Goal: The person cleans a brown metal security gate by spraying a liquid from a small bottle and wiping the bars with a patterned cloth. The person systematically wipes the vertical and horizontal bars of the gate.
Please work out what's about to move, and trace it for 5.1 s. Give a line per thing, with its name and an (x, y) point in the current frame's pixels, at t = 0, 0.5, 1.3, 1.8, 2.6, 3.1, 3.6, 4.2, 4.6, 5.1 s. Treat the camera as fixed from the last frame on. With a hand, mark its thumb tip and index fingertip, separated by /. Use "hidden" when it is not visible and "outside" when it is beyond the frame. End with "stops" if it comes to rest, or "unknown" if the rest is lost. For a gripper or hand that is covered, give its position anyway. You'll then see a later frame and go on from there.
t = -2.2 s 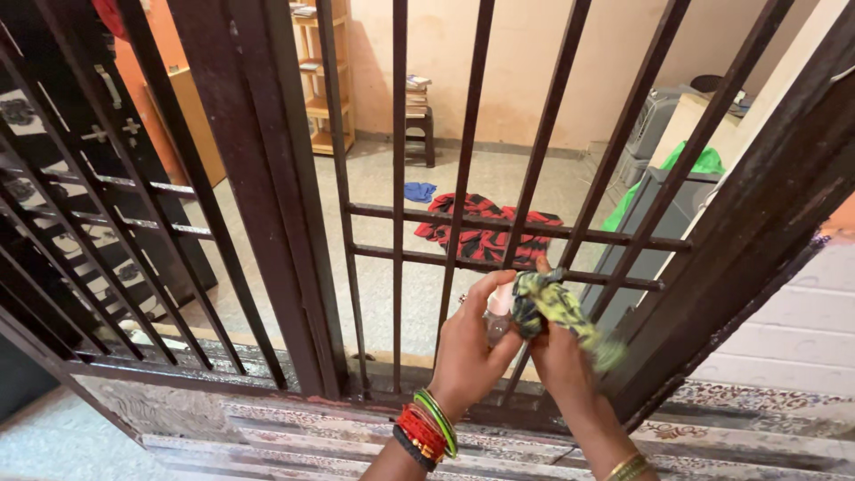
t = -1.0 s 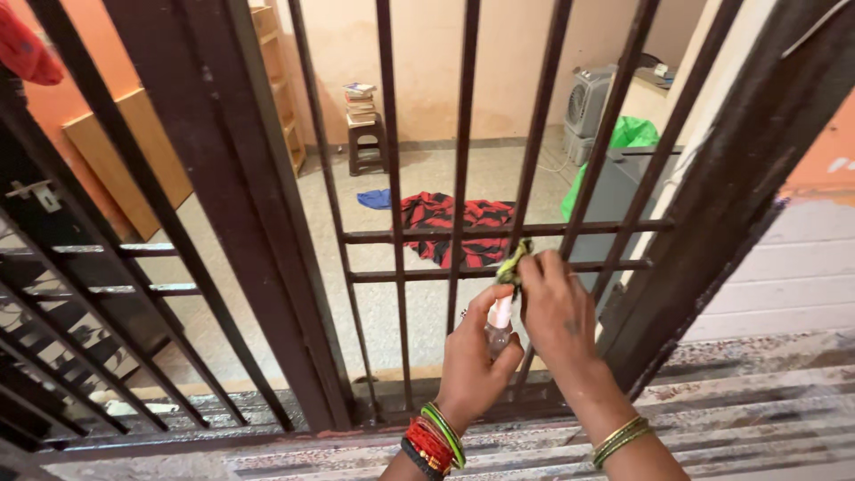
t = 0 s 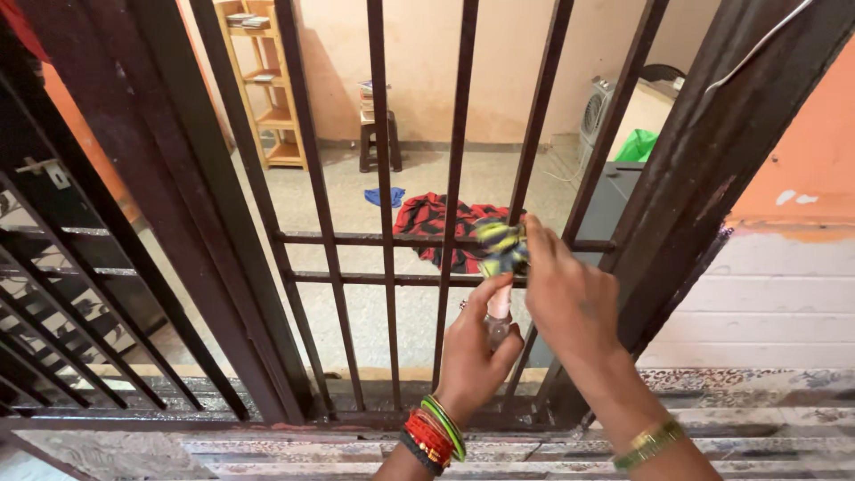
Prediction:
small clear spray bottle: (498, 318) (498, 321) (545, 318) (548, 338) (507, 341) (493, 303) (485, 309) (537, 309) (522, 310) (515, 312)
yellow and navy patterned cloth: (502, 249) (518, 252) (576, 239) (580, 289) (529, 252) (524, 254) (590, 272) (588, 258) (570, 296) (561, 282)
left hand: (512, 331)/(503, 275) (514, 334)/(503, 277) (558, 334)/(552, 272) (561, 355)/(555, 295) (521, 353)/(509, 295) (505, 316)/(501, 257) (496, 321)/(501, 266) (546, 324)/(542, 269) (535, 323)/(528, 270) (529, 324)/(522, 271)
right hand: (545, 259)/(534, 222) (545, 271)/(537, 250) (602, 260)/(587, 237) (608, 305)/(597, 294) (573, 257)/(556, 231) (546, 243)/(538, 228) (591, 275)/(585, 244) (621, 263)/(610, 250) (604, 287)/(591, 270) (564, 296)/(563, 284)

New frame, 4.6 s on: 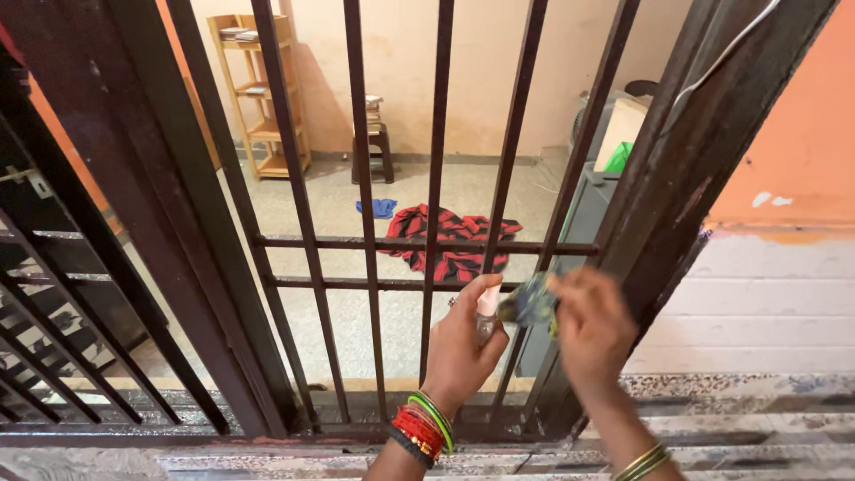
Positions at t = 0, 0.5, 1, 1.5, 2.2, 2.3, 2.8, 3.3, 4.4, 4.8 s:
small clear spray bottle: (486, 317) (479, 318) (442, 333) (421, 346) (380, 342) (378, 337) (344, 333) (328, 336) (311, 326) (288, 330)
yellow and navy patterned cloth: (533, 302) (524, 289) (515, 316) (500, 311) (415, 305) (413, 246) (400, 337) (403, 337) (404, 332) (310, 253)
left hand: (499, 330)/(492, 277) (493, 330)/(485, 277) (459, 341)/(445, 291) (436, 353)/(422, 302) (396, 350)/(385, 298) (392, 346)/(384, 294) (359, 347)/(350, 292) (343, 352)/(336, 297) (325, 338)/(315, 287) (304, 340)/(296, 290)
right hand: (566, 293)/(552, 276) (527, 302)/(525, 291) (472, 330)/(465, 313) (459, 338)/(457, 328) (421, 315)/(409, 296) (441, 265)/(430, 243) (391, 343)/(389, 325) (369, 353)/(359, 340) (377, 363)/(369, 346) (328, 278)/(317, 257)

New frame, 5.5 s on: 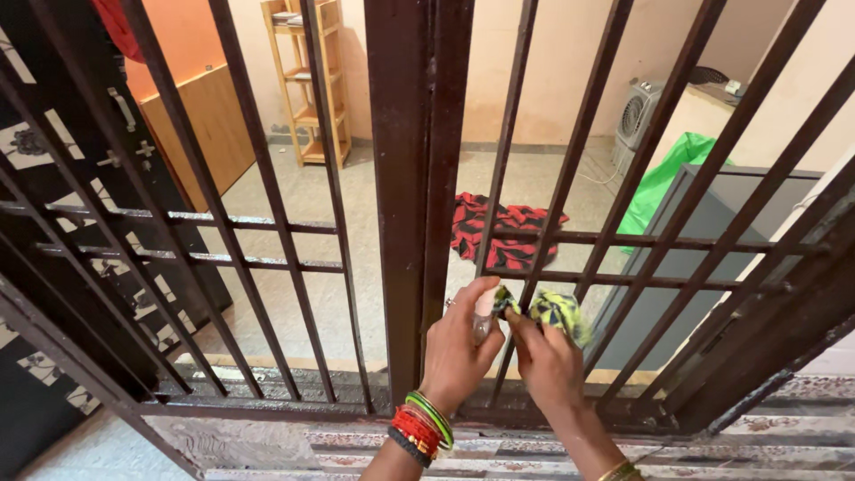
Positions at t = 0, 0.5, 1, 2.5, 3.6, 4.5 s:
small clear spray bottle: (482, 317) (462, 313) (431, 317) (394, 334) (372, 328) (359, 332)
yellow and navy patterned cloth: (548, 310) (512, 278) (488, 270) (416, 249) (412, 234) (451, 271)
left hand: (498, 328)/(491, 280) (474, 322)/(466, 273) (446, 327)/(436, 279) (410, 344)/(389, 296) (385, 341)/(375, 293) (372, 339)/(361, 294)
right hand: (512, 327)/(506, 305) (498, 299)/(495, 279) (484, 291)/(476, 267) (430, 269)/(412, 251) (434, 256)/(426, 242) (440, 295)/(431, 289)

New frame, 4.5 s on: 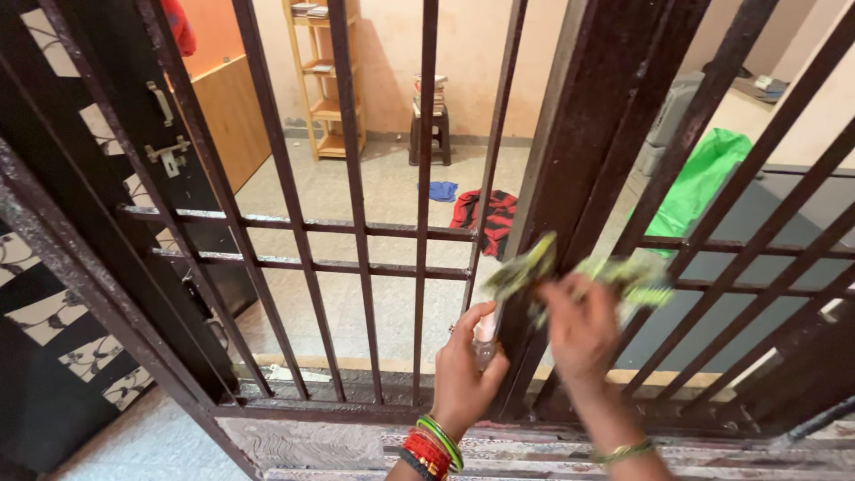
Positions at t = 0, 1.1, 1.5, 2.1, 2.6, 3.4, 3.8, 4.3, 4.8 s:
small clear spray bottle: (484, 342) (484, 358) (481, 347) (470, 358) (467, 362) (472, 359) (465, 361) (432, 353) (410, 352)
yellow and navy patterned cloth: (568, 275) (511, 411) (546, 292) (504, 345) (490, 406) (531, 296) (524, 370) (495, 322) (500, 214)
left hand: (496, 350)/(485, 302) (495, 369)/(490, 321) (495, 355)/(482, 311) (484, 369)/(472, 323) (478, 369)/(469, 323) (486, 366)/(470, 322) (479, 366)/(466, 322) (445, 361)/(435, 317) (419, 361)/(416, 316)
right hand: (554, 301)/(547, 294) (513, 419)/(521, 405) (540, 329)/(540, 316) (526, 345)/(524, 338) (512, 414)/(498, 407) (544, 317)/(549, 320) (512, 396)/(505, 389) (481, 345)/(470, 326) (507, 267)/(497, 248)

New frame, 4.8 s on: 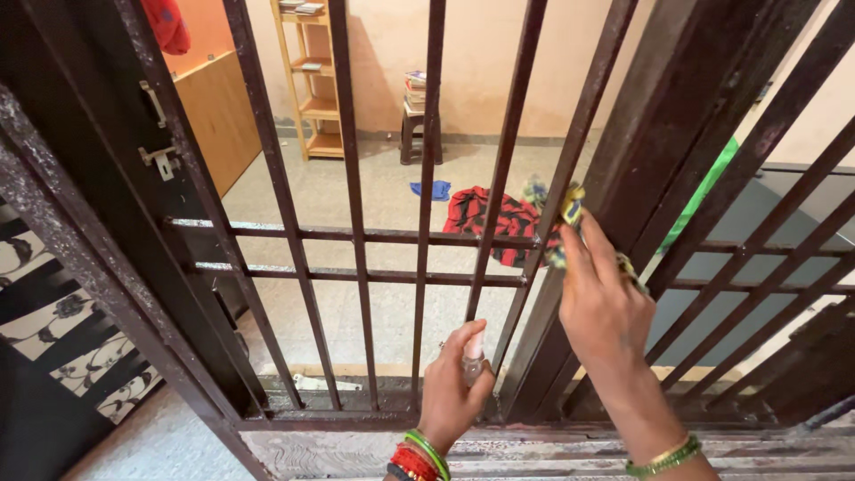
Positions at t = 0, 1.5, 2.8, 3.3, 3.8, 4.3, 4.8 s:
small clear spray bottle: (473, 359) (467, 352) (468, 354) (461, 337) (483, 322) (475, 306) (471, 296)
yellow and navy patterned cloth: (566, 216) (498, 327) (556, 260) (493, 281) (500, 288) (527, 228) (518, 227)
left hand: (483, 368)/(478, 322) (479, 362)/(470, 317) (480, 362)/(472, 317) (475, 344)/(465, 299) (495, 332)/(487, 280) (487, 322)/(474, 261) (484, 314)/(470, 253)
right hand: (574, 270)/(565, 250) (528, 344)/(533, 321) (547, 302)/(548, 286) (511, 278)/(502, 267) (520, 277)/(508, 265) (535, 252)/(527, 239) (510, 252)/(505, 233)

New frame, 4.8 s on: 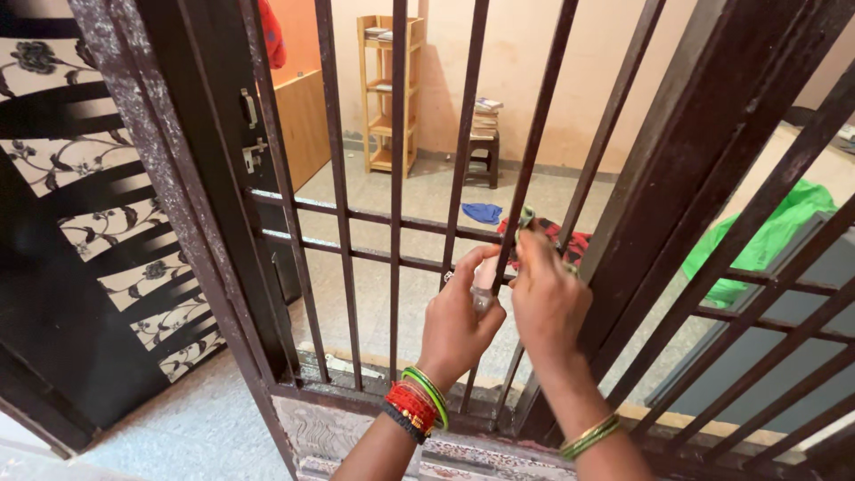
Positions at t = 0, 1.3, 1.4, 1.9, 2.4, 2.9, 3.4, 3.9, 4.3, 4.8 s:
small clear spray bottle: (484, 289) (415, 297) (411, 298) (391, 301) (377, 288) (364, 287) (331, 285) (314, 298) (273, 289) (273, 286)
yellow and navy patterned cloth: (533, 230) (484, 268) (479, 274) (460, 267) (409, 274) (400, 272) (394, 255) (346, 273) (345, 266) (345, 280)
left hand: (494, 307)/(488, 250) (427, 305)/(419, 255) (424, 312)/(416, 258) (407, 312)/(396, 264) (387, 304)/(380, 252) (379, 303)/(358, 246) (349, 294)/(330, 245) (337, 303)/(313, 257) (295, 290)/(275, 244) (288, 292)/(278, 250)
right hand: (523, 252)/(521, 234) (457, 289)/(451, 262) (455, 290)/(451, 266) (438, 298)/(440, 274) (412, 263)/(415, 248) (406, 255)/(407, 245) (370, 267)/(365, 246) (353, 266)/(348, 246) (332, 294)/(323, 270) (307, 256)/(308, 237)

